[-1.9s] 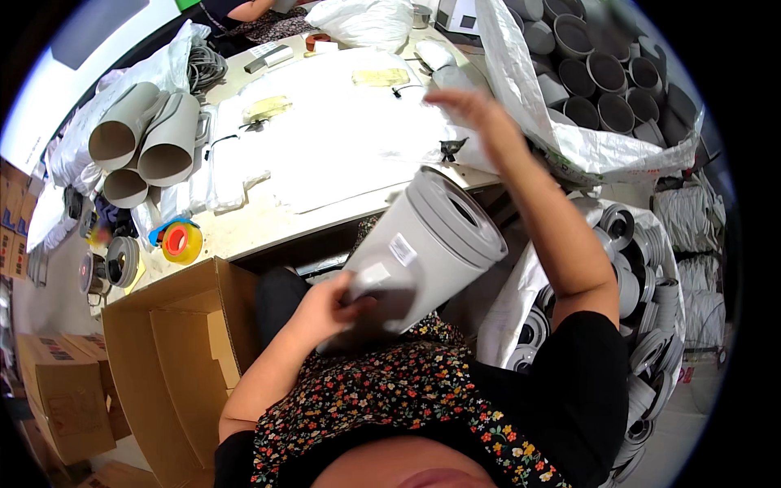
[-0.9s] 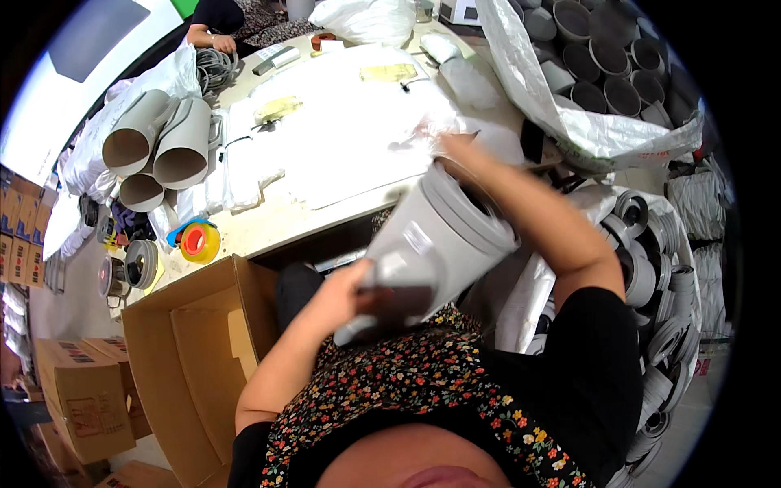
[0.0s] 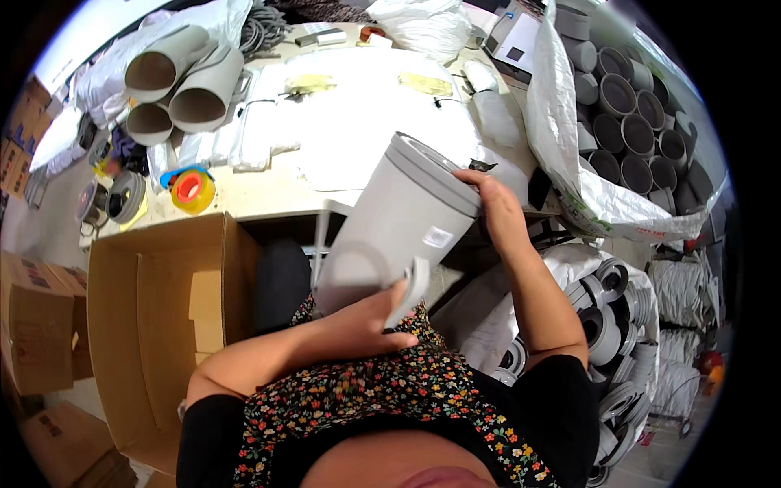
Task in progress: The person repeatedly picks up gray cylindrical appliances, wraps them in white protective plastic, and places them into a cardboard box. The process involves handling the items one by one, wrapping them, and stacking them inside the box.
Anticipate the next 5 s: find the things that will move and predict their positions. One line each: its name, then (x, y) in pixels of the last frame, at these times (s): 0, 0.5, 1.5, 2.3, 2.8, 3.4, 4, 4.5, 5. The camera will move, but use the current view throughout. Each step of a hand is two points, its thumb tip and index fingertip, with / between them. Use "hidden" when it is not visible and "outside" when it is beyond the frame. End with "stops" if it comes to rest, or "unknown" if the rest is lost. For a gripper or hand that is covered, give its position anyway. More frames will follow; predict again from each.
gray thermos shell with handle: (393, 232) (401, 262) (407, 265) (407, 265) (359, 219) (152, 334) (187, 403) (173, 400) (173, 400)
gray round screw-on base: (437, 171) (465, 218) (468, 228) (468, 228) (376, 132) (142, 267) hidden hidden hidden
clear plastic bag: hidden hidden (371, 178) (474, 218) (353, 220) (158, 341) (197, 406) (188, 397) (188, 397)
left hand: (406, 319)/(404, 291) (275, 212)/(283, 194) (374, 228)/(371, 210) (373, 207)/(379, 201) (300, 283)/(294, 269) (150, 326)/(141, 310) (212, 386)/(211, 386) (221, 317)/(219, 307) (201, 160)/(197, 152)
right hand: (489, 179)/(459, 183) (535, 207)/(509, 239) (402, 173)/(396, 183) (525, 276)/(513, 264) (374, 318)/(372, 316) (315, 280)/(310, 272) (417, 279)/(419, 276) (411, 264)/(411, 260) (381, 261)/(378, 254)

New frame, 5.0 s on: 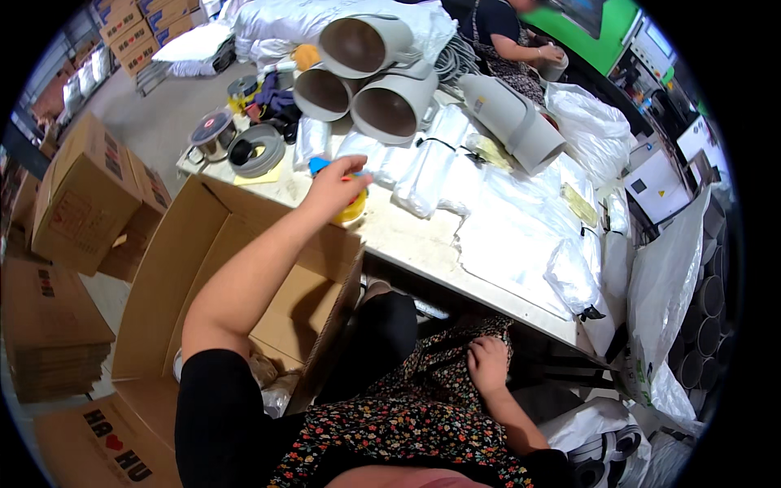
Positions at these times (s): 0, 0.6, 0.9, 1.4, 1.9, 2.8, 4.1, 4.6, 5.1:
gray thermos shell with handle: (394, 105) (442, 160) (454, 320) (477, 329) (454, 315) (457, 328) (501, 347) (499, 347) (521, 386)
gray round screw-on base: hidden hidden hidden hidden hidden hidden outside outside (555, 414)
left hand: (368, 176)/(363, 162) (391, 165)/(387, 153) (400, 243)/(402, 236) (471, 259)/(486, 227) (416, 329)/(405, 292) (432, 310)/(421, 282) (451, 355)/(443, 346) (450, 360)/(441, 350) (450, 402)/(460, 382)
right hand: (474, 351)/(476, 344) (468, 348)/(469, 343) (497, 349)/(499, 342) (663, 352)/(670, 341) (652, 274)/(653, 267) (593, 411)/(590, 413) (512, 470)/(526, 469) outside (539, 436)/(555, 423)

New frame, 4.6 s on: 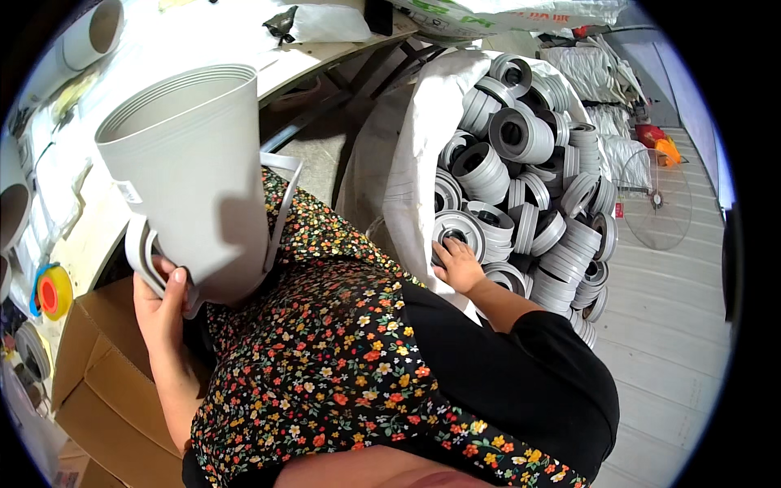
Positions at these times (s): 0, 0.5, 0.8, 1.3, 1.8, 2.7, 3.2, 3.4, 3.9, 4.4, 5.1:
gray thermos shell with handle: (195, 189) (264, 177) (248, 189) (235, 191) (230, 196) (247, 175) (222, 181) (211, 193) (200, 210) (210, 181) (232, 193)
gray round screw-on base: (456, 237) (387, 128) (346, 58) (291, 56) (272, 64) (281, 45) (240, 63) (220, 64) (262, 78) (275, 87) (301, 92)
gray plastic cup cap: hidden hidden hidden (207, 332) (198, 332) hidden hidden hidden (163, 344) hidden hidden
left hand: (177, 267)/(170, 267) (235, 285)/(221, 256) (232, 276)/(221, 254) (220, 255)/(209, 228) (203, 253)/(187, 229) (240, 238)/(220, 213) (240, 283)/(226, 238) (261, 278)/(252, 248) (114, 242)/(121, 208) (165, 236)/(164, 184) (174, 220)/(180, 186)
right hand: (433, 269)/(437, 244) (385, 171)/(387, 138) (371, 78)/(377, 60) (335, 97)/(321, 46) (318, 126)/(284, 47) (292, 75)/(283, 24) (238, 77)/(234, 44) (212, 69)/(223, 50) (320, 126)/(264, 88) (162, 119)/(157, 111) (163, 95)/(165, 108)

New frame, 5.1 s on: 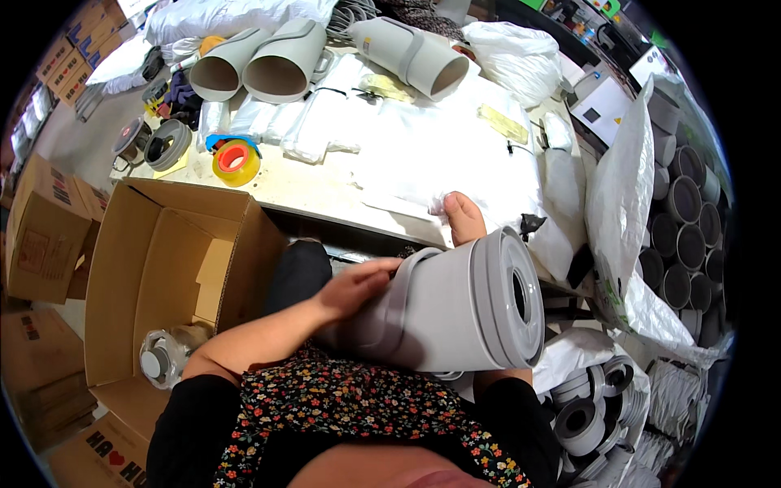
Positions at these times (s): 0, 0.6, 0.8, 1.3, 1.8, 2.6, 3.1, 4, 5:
gray thermos shell with handle: (430, 307) (434, 300) (434, 300) (409, 259) (316, 244) (244, 346) (224, 366) (224, 366) hidden
gray thermos shell with handle: (284, 62) (284, 62) (284, 62) (284, 62) (284, 62) (284, 62) (284, 62) (266, 56) (338, 251)
gray round screw-on base: (512, 299) (501, 290) (501, 290) (468, 186) (376, 133) hidden hidden hidden hidden
clear plastic bag: (421, 189) (461, 195) (510, 270) (406, 245) (300, 251) (243, 345) (224, 366) (224, 366) hidden
left hand: (391, 280)/(404, 262) (429, 176)/(427, 180) (439, 186)/(436, 191) (333, 274)/(332, 267) (355, 250)/(349, 213) (248, 329)/(250, 326) (251, 295)/(255, 294) (227, 26)/(225, 41) (303, 220)/(302, 209)
right hand: (446, 196)/(437, 203) (467, 206)/(460, 208) (569, 288)/(550, 292) (417, 345)/(421, 333) (360, 336)/(348, 331) (405, 318)/(401, 309) (383, 291)/(379, 283) (357, 266)/(352, 261) (649, 246)/(653, 242)

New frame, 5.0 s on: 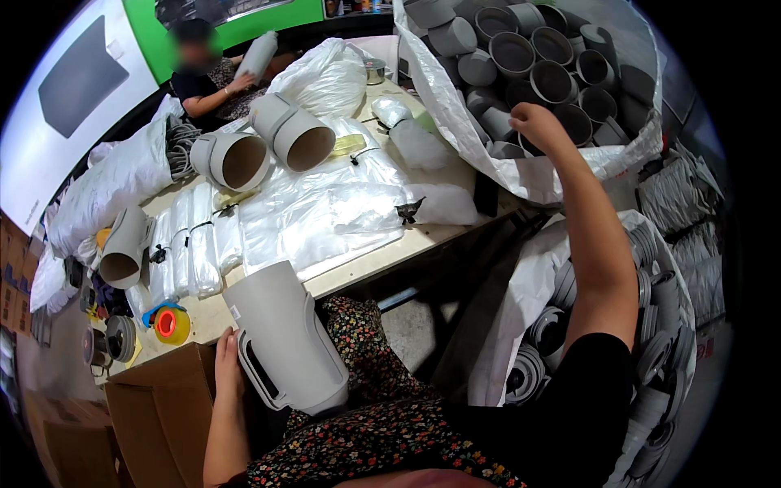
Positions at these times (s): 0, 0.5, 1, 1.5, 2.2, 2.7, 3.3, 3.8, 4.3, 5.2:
gray thermos shell with handle: (287, 339) (285, 340) (246, 312) (361, 337) (362, 333) (362, 341) (355, 335) stops
gray round screw-on base: hidden hidden hidden hidden hidden (410, 248) (373, 266) (373, 278) (378, 277) (365, 263)
gray plastic cup cap: (498, 123) (479, 104) (357, 361) (331, 387) (300, 414) (293, 421) (301, 406) stops
left hand: (232, 337)/(232, 328) (255, 359)/(248, 349) (213, 345)/(225, 341) (304, 357)/(302, 332) (317, 346)/(318, 324) (317, 372)/(307, 330) (312, 366)/(303, 333) (309, 365)/(307, 330) (307, 361)/(308, 335) (306, 355)/(304, 333)
right hand: (511, 123)/(513, 116) (478, 111)/(485, 111) (395, 349)/(363, 329) (552, 310)/(567, 299) (557, 264)/(581, 235) (454, 263)/(432, 213) (401, 313)/(388, 262) (401, 324)/(383, 276) (407, 323)/(395, 277) (391, 299)/(378, 251)

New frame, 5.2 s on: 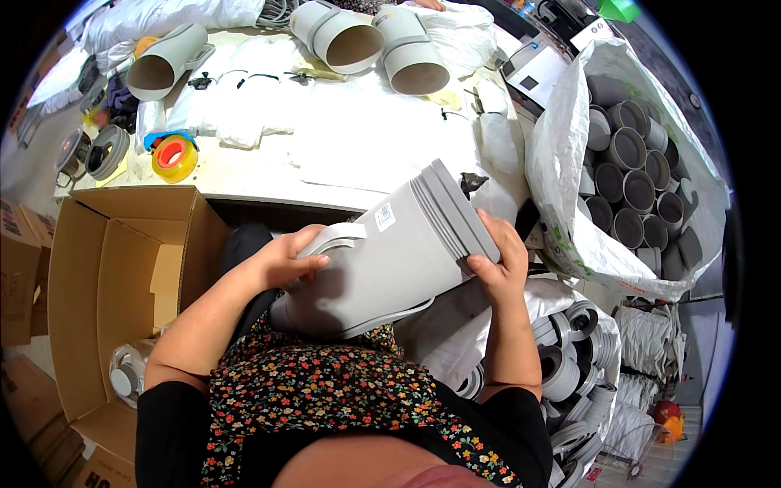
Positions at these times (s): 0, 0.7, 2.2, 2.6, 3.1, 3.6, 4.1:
gray thermos shell with handle: (372, 262) (371, 268) (378, 268) (363, 243) (374, 263) (383, 264) (368, 280)
gray round screw-on base: (461, 215) (458, 225) (455, 222) (417, 181) (447, 239) (447, 244) (453, 250)
clear plastic bag: hidden hidden hidden hidden (375, 146) (370, 150) (342, 160)
left hand: (327, 263)/(330, 240) (329, 261)/(336, 234) (344, 326)/(345, 300) (359, 339)/(365, 310) (323, 240)/(338, 216) (337, 259)/(339, 224) (366, 206)/(357, 194)
right hand: (466, 261)/(479, 213) (466, 271)/(477, 225) (462, 256)/(470, 221) (435, 200)/(434, 190) (512, 259)/(479, 258) (374, 160)/(378, 159) (373, 179)/(364, 188)

